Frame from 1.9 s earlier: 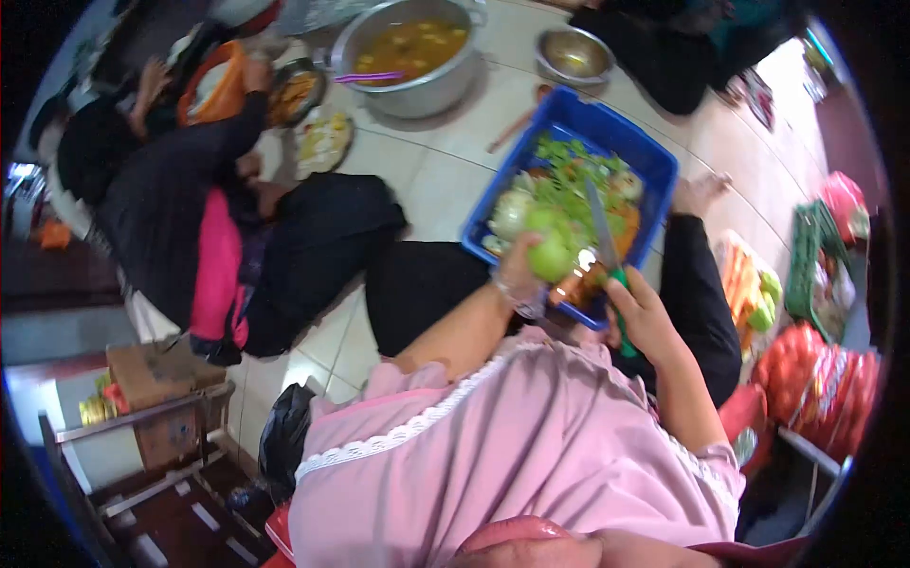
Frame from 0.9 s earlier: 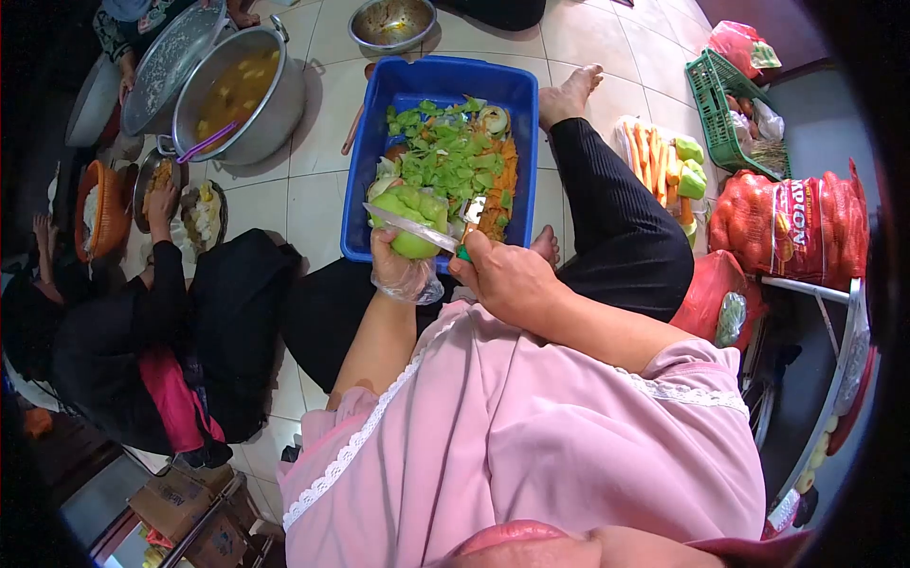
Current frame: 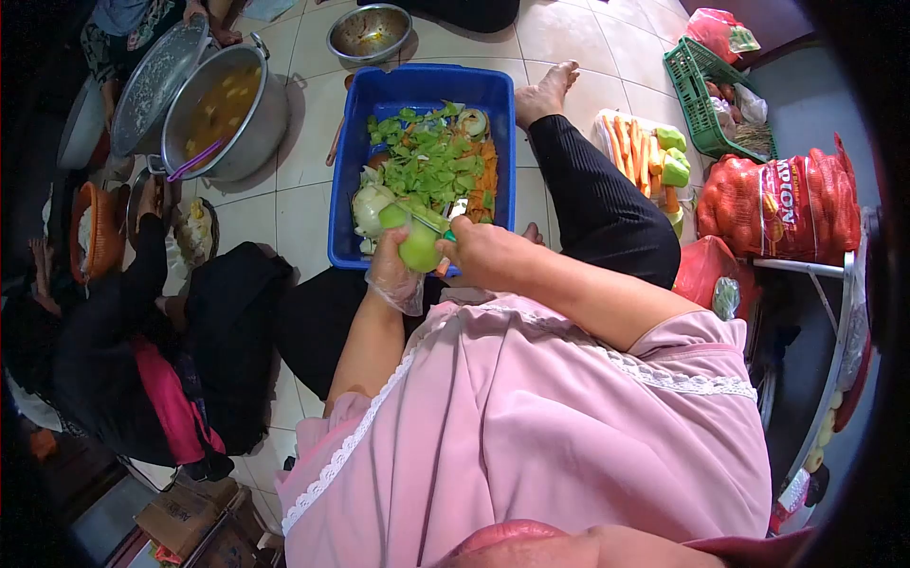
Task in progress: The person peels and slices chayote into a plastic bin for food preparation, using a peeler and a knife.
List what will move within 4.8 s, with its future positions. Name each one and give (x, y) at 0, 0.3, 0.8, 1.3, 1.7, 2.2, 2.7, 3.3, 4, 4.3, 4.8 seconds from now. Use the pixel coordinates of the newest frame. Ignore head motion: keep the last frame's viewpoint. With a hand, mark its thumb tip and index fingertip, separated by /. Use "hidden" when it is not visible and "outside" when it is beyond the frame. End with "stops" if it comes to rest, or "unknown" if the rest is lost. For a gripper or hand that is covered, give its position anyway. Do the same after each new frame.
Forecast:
peeled green chayote: (412, 237) (416, 239) (403, 227) (410, 230) (398, 226) (399, 223) (402, 226) (406, 229) stops
green-handled kitchen knife: (442, 231) (465, 202) (439, 219) (444, 208) (448, 202) (450, 223) (441, 224) (447, 225) (446, 229) (466, 213) (498, 195)
left hand: (398, 234)/(425, 213) (405, 232)/(416, 206) (387, 232)/(398, 189) (413, 240)/(404, 188) (368, 221)/(393, 189) (359, 211)/(401, 190) (364, 213)/(403, 193) (368, 212)/(411, 195) (371, 209)/(418, 201) (376, 209)/(422, 200) (370, 213)/(412, 199)
right hand: (441, 246)/(466, 243) (469, 215)/(493, 201) (448, 240)/(463, 223) (455, 224)/(471, 213) (449, 219)/(472, 212) (451, 236)/(479, 231) (442, 239)/(466, 228) (447, 237)/(471, 230) (447, 241)/(470, 230) (466, 224)/(491, 216) (495, 201)/(517, 202)

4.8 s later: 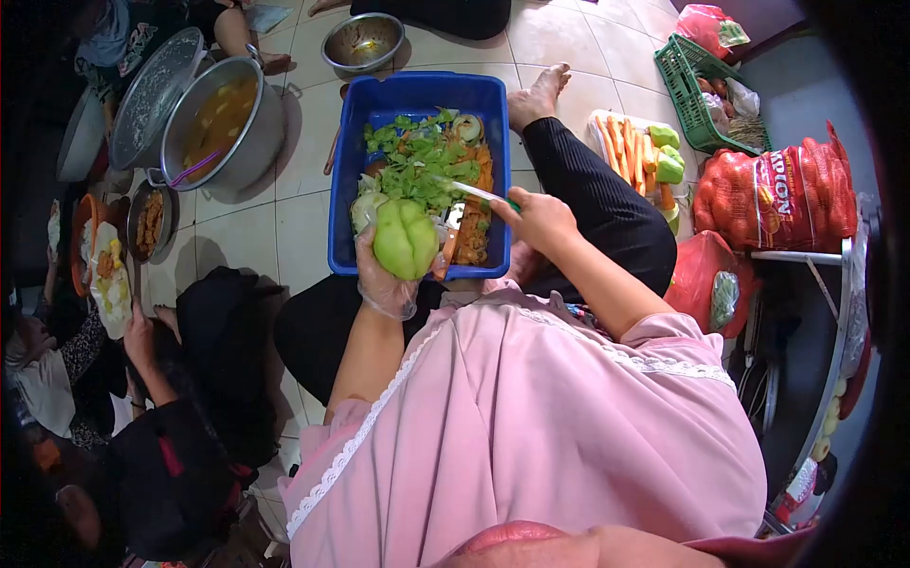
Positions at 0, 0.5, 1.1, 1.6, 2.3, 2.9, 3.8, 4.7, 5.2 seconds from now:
green-handled kitchen knife: (493, 199) (441, 230) (454, 229) (489, 212) (492, 219) (491, 218) (496, 220) (499, 226) (501, 233)
right hand: (491, 205)/(513, 204) (438, 240)/(461, 237) (446, 236)/(468, 235) (490, 212)/(503, 215) (493, 217)/(500, 222) (493, 217)/(501, 222) (491, 225)/(503, 220) (504, 220)/(508, 234) (501, 235)/(513, 240)

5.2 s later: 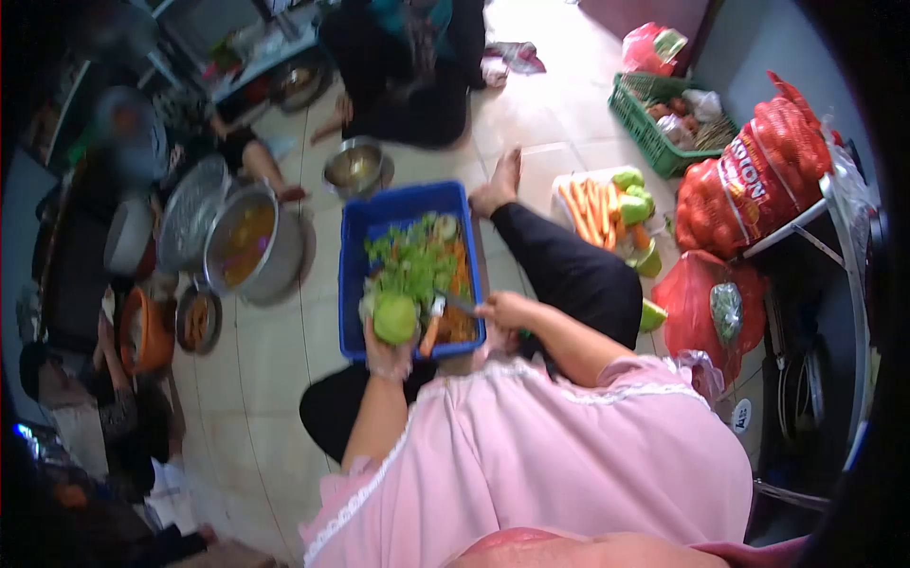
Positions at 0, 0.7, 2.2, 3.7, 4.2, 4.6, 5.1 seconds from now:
peeled green chayote: (394, 317) (405, 321) (403, 322) (401, 322) (402, 323) (409, 325) (413, 321)
green-handled kitchen knife: (475, 310) (425, 312) (428, 309) (445, 287) (445, 291) (439, 300) (437, 301)
left hand: (367, 314)/(386, 298) (383, 320)/(401, 305) (376, 323)/(404, 307) (387, 330)/(391, 300) (391, 330)/(393, 304) (402, 329)/(397, 304) (413, 331)/(402, 301)
right hand: (472, 311)/(489, 314) (422, 316)/(440, 309) (428, 312)/(442, 311) (446, 286)/(459, 285) (442, 295)/(457, 288) (437, 305)/(451, 300) (436, 304)/(451, 301)

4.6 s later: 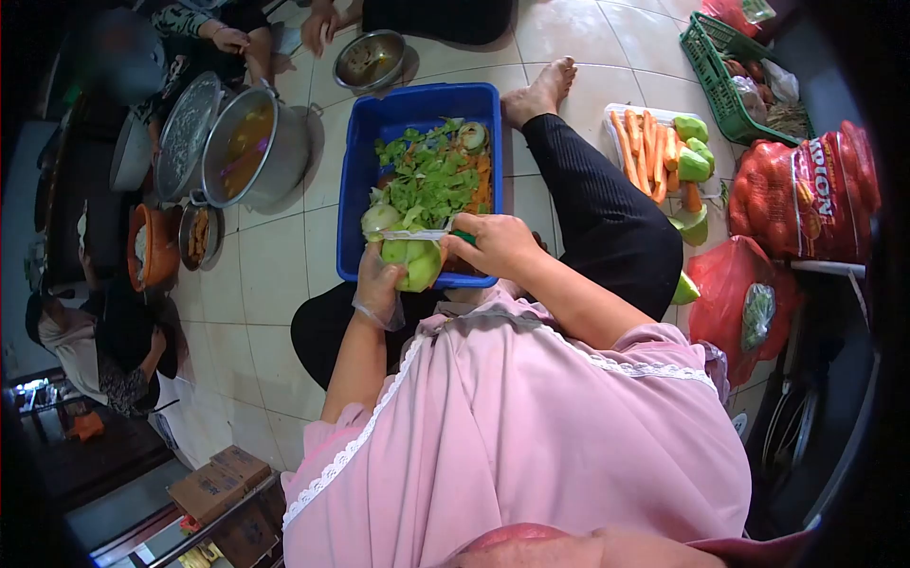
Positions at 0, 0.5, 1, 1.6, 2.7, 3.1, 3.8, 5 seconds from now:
peeled green chayote: (409, 258) (413, 257) (412, 256) (397, 250) (384, 257) (385, 252) (405, 226) (428, 241)
green-handled kitchen knife: (448, 234) (445, 237) (447, 228) (449, 218) (441, 236) (459, 207) (450, 219) (465, 224)
left hand: (399, 265)/(399, 230) (412, 271)/(404, 229) (411, 267)/(399, 229) (363, 238)/(395, 220) (365, 241)/(395, 225) (358, 245)/(391, 223) (363, 217)/(391, 195) (422, 268)/(404, 216)
right hand: (444, 242)/(463, 234) (442, 243)/(463, 237) (446, 232)/(462, 227) (454, 219)/(462, 235) (442, 246)/(460, 245) (464, 213)/(474, 217) (453, 215)/(455, 247) (476, 220)/(467, 253)

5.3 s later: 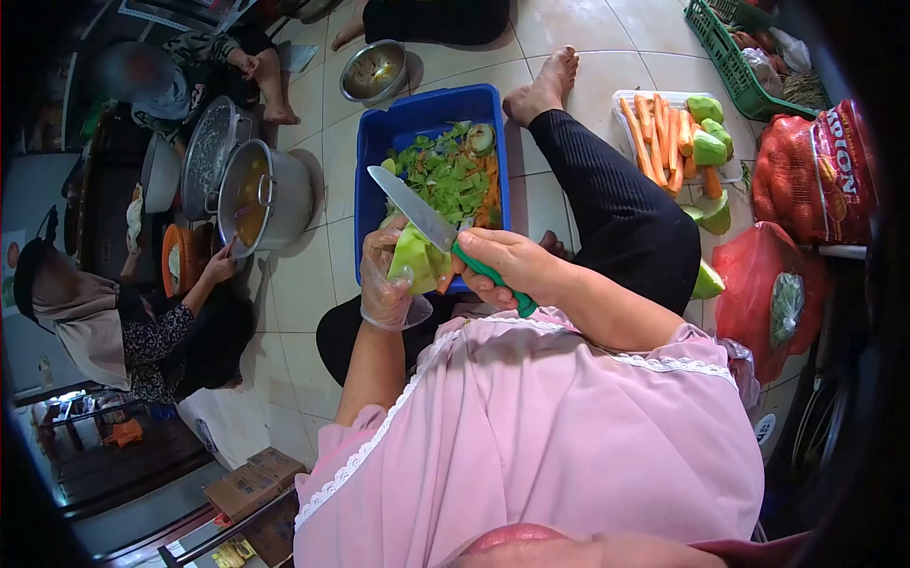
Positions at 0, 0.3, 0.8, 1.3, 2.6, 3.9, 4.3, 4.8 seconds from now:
green-handled kitchen knife: (454, 243) (451, 246) (450, 242) (459, 222) (450, 242) (458, 225) (445, 248) (467, 224)
left hand: (408, 285)/(396, 235) (407, 278)/(393, 234) (421, 266)/(396, 228) (415, 269)/(404, 235) (410, 263)/(394, 229) (400, 261)/(412, 228) (408, 260)/(403, 224) (408, 267)/(417, 234)
right hand: (461, 235)/(461, 271) (452, 251)/(461, 267) (451, 257)/(473, 248) (458, 225)/(468, 248) (448, 243)/(451, 269) (459, 220)/(460, 248) (447, 260)/(463, 258) (475, 238)/(490, 227)

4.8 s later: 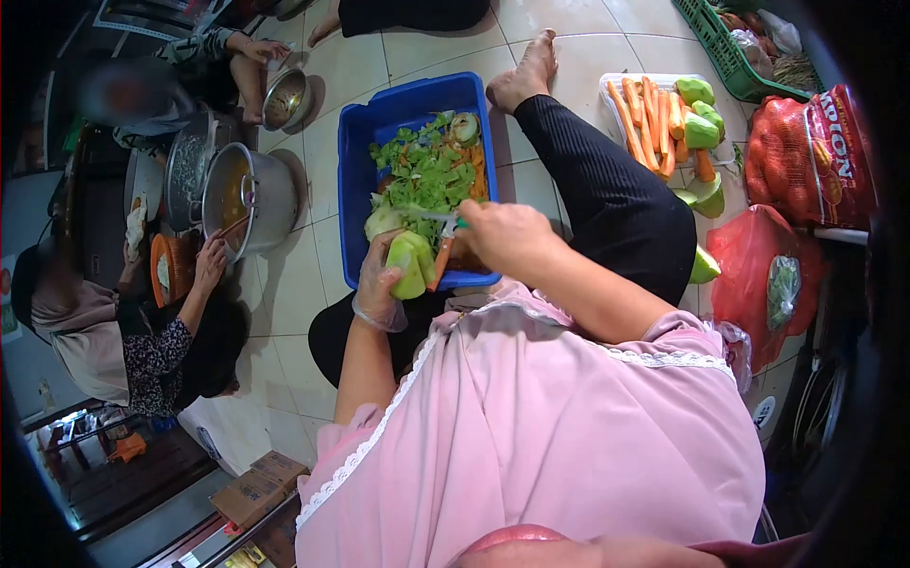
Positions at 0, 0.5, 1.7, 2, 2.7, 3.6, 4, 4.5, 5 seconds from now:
peeled green chayote: (409, 264) (388, 260) (395, 261) (384, 261) (385, 267) (386, 270) (391, 259) (391, 259) (415, 242)
green-handled kitchen knife: (455, 220) (435, 232) (433, 233) (449, 215) (433, 244) (436, 245) (452, 227) (443, 232) (457, 216)
left hand: (396, 268)/(404, 232) (344, 259)/(392, 227) (357, 258)/(392, 231) (341, 257)/(386, 226) (358, 257)/(395, 238) (357, 252)/(399, 239) (351, 247)/(385, 226) (385, 254)/(388, 233) (396, 233)/(405, 219)
right hand: (464, 234)/(478, 222) (439, 249)/(454, 237) (435, 244)/(453, 233) (448, 222)/(468, 220) (437, 254)/(444, 242) (439, 252)/(450, 237) (447, 233)/(457, 231) (445, 242)/(460, 233) (440, 235)/(451, 238)

